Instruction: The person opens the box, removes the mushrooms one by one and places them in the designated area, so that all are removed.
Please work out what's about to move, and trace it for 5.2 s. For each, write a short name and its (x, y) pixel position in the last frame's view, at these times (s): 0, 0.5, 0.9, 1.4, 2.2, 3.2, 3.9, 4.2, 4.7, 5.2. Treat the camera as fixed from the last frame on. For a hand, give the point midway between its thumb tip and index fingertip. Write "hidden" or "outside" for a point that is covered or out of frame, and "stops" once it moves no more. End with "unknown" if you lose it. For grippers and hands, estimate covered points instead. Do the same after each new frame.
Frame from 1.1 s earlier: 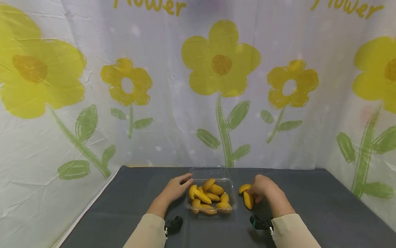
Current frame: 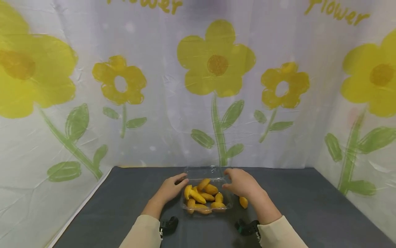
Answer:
yellow mushroom: (207, 187) (207, 187) (205, 186) (210, 182) (220, 177) (256, 181) (260, 192) stops
right hand: (219, 181) (204, 185) (201, 187) (206, 181) (217, 171) (252, 175) (257, 186) (257, 187) (255, 180) (236, 176)

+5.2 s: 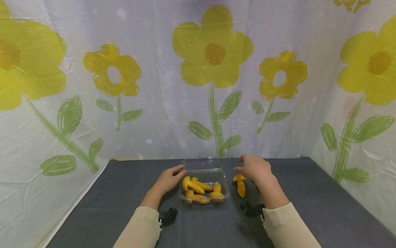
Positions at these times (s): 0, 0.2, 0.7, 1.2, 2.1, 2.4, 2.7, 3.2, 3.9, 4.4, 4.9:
yellow mushroom: (192, 185) (192, 185) (192, 185) (190, 184) (196, 175) (204, 168) (213, 161) (233, 156) (262, 156) (276, 166) (277, 180)
right hand: (234, 167) (225, 169) (205, 178) (191, 185) (196, 176) (202, 167) (210, 160) (229, 153) (258, 153) (274, 162) (276, 175)

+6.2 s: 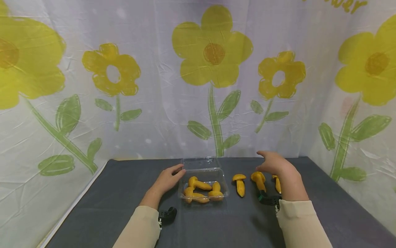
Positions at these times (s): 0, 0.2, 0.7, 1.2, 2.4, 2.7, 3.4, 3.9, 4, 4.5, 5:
yellow mushroom: (215, 192) (215, 192) (215, 192) (215, 192) (212, 183) (212, 178) (226, 178) (240, 192) (239, 199) (237, 216) (242, 222)
right hand: (252, 162) (242, 162) (219, 173) (208, 185) (203, 184) (205, 182) (221, 173) (234, 185) (235, 190) (232, 201) (234, 196)

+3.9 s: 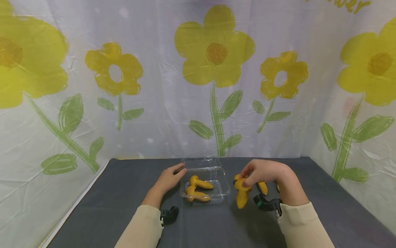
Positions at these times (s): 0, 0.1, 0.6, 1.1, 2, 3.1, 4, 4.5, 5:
yellow mushroom: (243, 192) (242, 199) (240, 216) (245, 220) stops
yellow mushroom: (197, 196) (197, 196) (197, 196) (197, 196) (197, 196) (196, 196) (197, 193) (204, 187) (208, 185)
right hand: (236, 185) (237, 190) (233, 200) (236, 195) (224, 176) (197, 191) (199, 191) (204, 185) (208, 180)

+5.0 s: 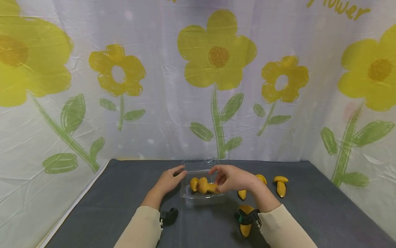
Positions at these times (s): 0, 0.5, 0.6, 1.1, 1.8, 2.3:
yellow mushroom: (208, 187) (211, 182) (213, 181) (227, 179) (259, 183) (269, 193)
right hand: (208, 181) (210, 179) (212, 178) (223, 176) (252, 181) (262, 188)

